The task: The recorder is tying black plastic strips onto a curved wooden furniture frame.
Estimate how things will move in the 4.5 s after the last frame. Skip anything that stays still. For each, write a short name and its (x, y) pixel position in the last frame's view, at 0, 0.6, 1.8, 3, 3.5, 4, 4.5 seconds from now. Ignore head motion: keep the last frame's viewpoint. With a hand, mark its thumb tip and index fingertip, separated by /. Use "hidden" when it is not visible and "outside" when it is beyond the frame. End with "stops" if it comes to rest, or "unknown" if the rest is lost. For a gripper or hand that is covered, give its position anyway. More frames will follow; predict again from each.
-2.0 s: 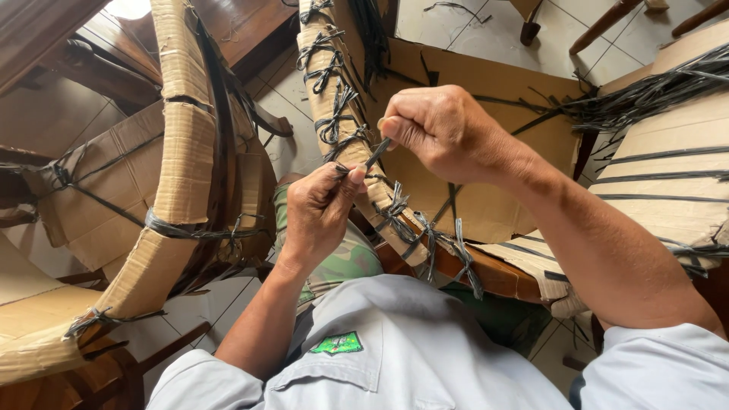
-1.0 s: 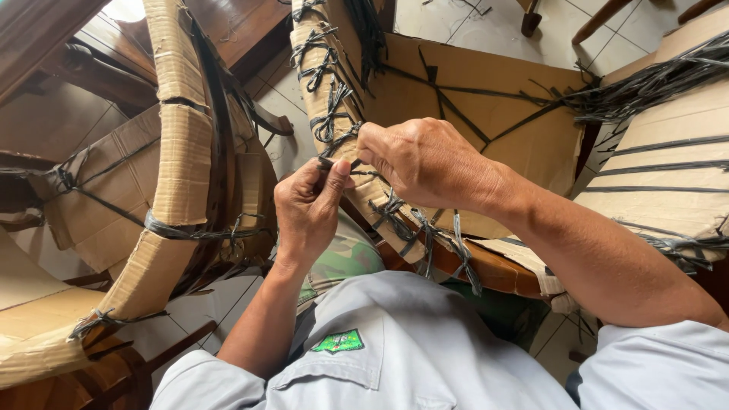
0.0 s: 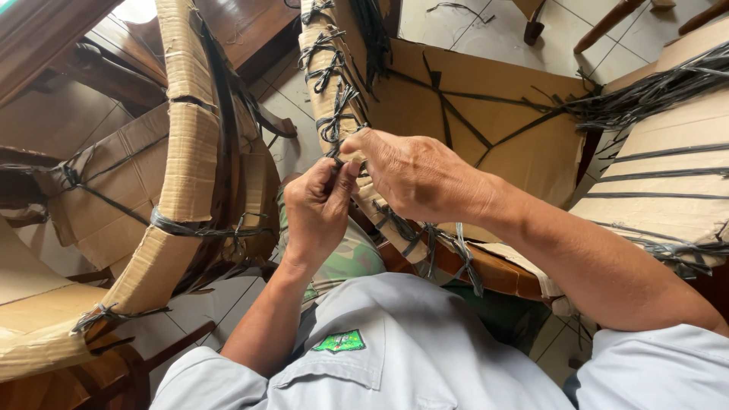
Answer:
black plastic strip: (346, 166) (351, 180) (362, 192) (368, 186) (365, 189) (362, 188) (371, 175)
left hand: (356, 162)/(354, 189) (350, 154)/(353, 180) (341, 186)/(360, 194) (361, 186)/(366, 205) (356, 185)/(363, 200) (343, 168)/(357, 197) (358, 183)/(362, 193)
right hand: (375, 163)/(346, 145) (359, 178)/(357, 160) (367, 171)/(385, 191) (365, 167)/(380, 181) (365, 165)/(379, 177) (362, 165)/(375, 175) (374, 159)/(386, 164)

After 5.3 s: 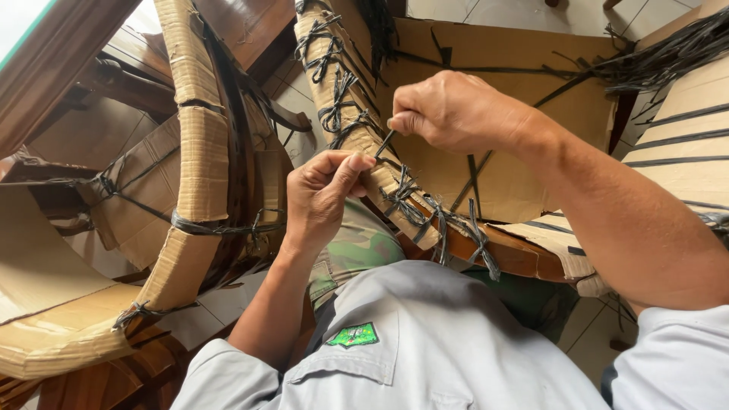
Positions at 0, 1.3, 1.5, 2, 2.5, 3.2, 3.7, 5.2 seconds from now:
black plastic strip: (382, 148) (346, 164) (340, 163) (342, 154) (354, 152) (366, 163) (368, 161) (372, 162)
left hand: (357, 162)/(367, 166) (366, 162)/(362, 161) (355, 155)/(344, 156) (355, 164)/(325, 147) (365, 171)/(335, 156) (360, 166)/(349, 160) (368, 167)/(364, 162) (369, 174)/(365, 180)
right hand: (395, 123)/(409, 131) (365, 152)/(360, 154) (369, 154)/(368, 156) (366, 161)/(375, 157) (365, 148)/(364, 154) (369, 151)/(381, 162) (376, 153)/(383, 166) (380, 141)/(400, 148)

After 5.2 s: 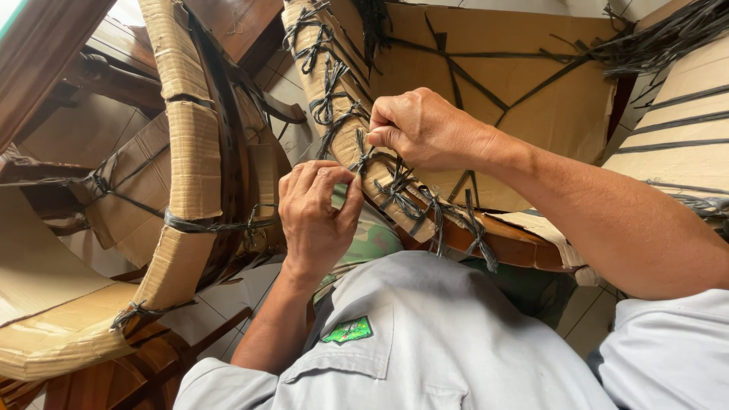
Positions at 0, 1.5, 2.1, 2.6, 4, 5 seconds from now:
black plastic strip: hidden outside (487, 11) outside (524, 125) (542, 34)
left hand: (359, 172)/(355, 178) (442, 165)/(436, 155) (522, 97)/(498, 2) outside (526, 73)/(502, 84) (524, 28)/(524, 28)
right hand: (370, 138)/(390, 144) outside outside outside outside (572, 26)/(571, 52)

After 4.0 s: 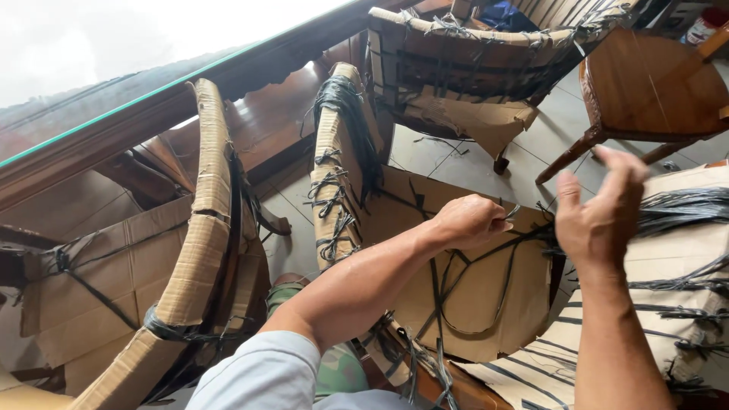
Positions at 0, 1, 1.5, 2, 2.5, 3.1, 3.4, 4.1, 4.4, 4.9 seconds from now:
black plastic strip: (501, 268) (518, 206) (534, 201) (530, 200) (537, 185) (498, 179) (464, 189) (563, 289) (547, 298) (552, 288)
left hand: (504, 229)/(486, 232) (506, 199)/(505, 199) (525, 187)/(521, 199) (526, 180)/(528, 182) (505, 153)/(496, 174) (465, 156)/(458, 166) (431, 170)/(419, 191) (596, 192)/(572, 220) (541, 222)/(522, 229) (534, 219)/(521, 223)
right hand: (565, 175)/(590, 161) (538, 207)/(537, 222) (557, 198)/(550, 214) (537, 193)/(527, 184) (551, 180)/(543, 198) (521, 189)/(519, 192) (505, 198)/(504, 201) (554, 322)/(556, 326) (577, 329)/(578, 337) (596, 321)/(582, 323)

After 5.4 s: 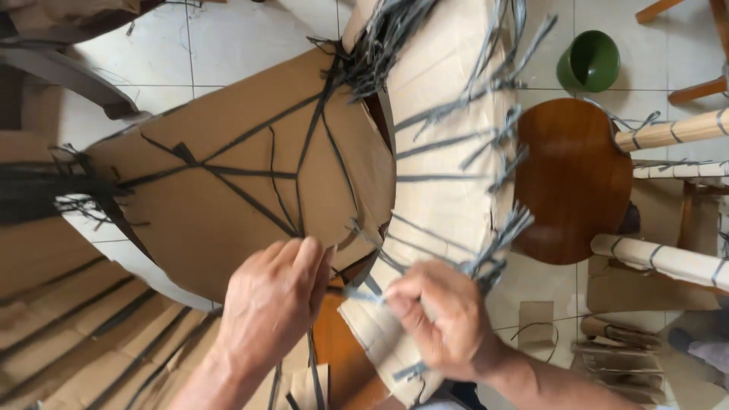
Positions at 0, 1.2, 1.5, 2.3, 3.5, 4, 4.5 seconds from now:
black plastic strip: (362, 295) (369, 370) (341, 338) (323, 350) (343, 365) (341, 362) (346, 402)
left hand: (325, 255)/(311, 263) (340, 403)/(300, 363) outside/(280, 386) outside/(282, 401) outside outside unknown
right hand: (391, 297)/(390, 304) (387, 364)/(392, 359) (381, 329)/(383, 338) (391, 353)/(387, 337) (388, 367)/(382, 345) (391, 360)/(382, 340) (387, 398)/(382, 368)

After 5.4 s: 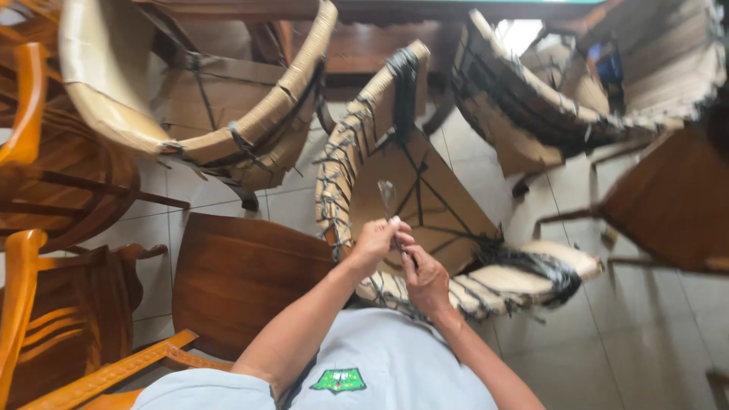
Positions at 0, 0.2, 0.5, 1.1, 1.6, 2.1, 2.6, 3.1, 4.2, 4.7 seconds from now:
black plastic strip: (391, 211) (375, 202) (374, 233) (416, 253) (440, 239) (501, 261) (422, 283) (385, 223) (435, 246) (392, 225)
bundle of black plastic strips: (541, 271) (541, 271) (541, 271) (550, 256) (598, 245) (520, 180) (396, 245) (343, 191) (318, 197) (347, 199)
left hand: (398, 220)/(407, 230) (386, 218)/(394, 226) (378, 232)/(386, 238) (422, 257)/(429, 263) (450, 251)/(458, 261) (509, 285)/(476, 266) (371, 239)/(380, 223) (409, 244)/(394, 226) (447, 284)/(443, 246) (404, 240)/(377, 213)
right hand: (405, 258)/(402, 252) (427, 271)/(438, 251) (558, 272)/(594, 271) (554, 271)/(600, 254) (615, 251)/(615, 250) (523, 195)/(513, 186) (426, 246)/(421, 234) (374, 182)/(369, 171) (356, 174)/(360, 173) (392, 208)/(387, 179)

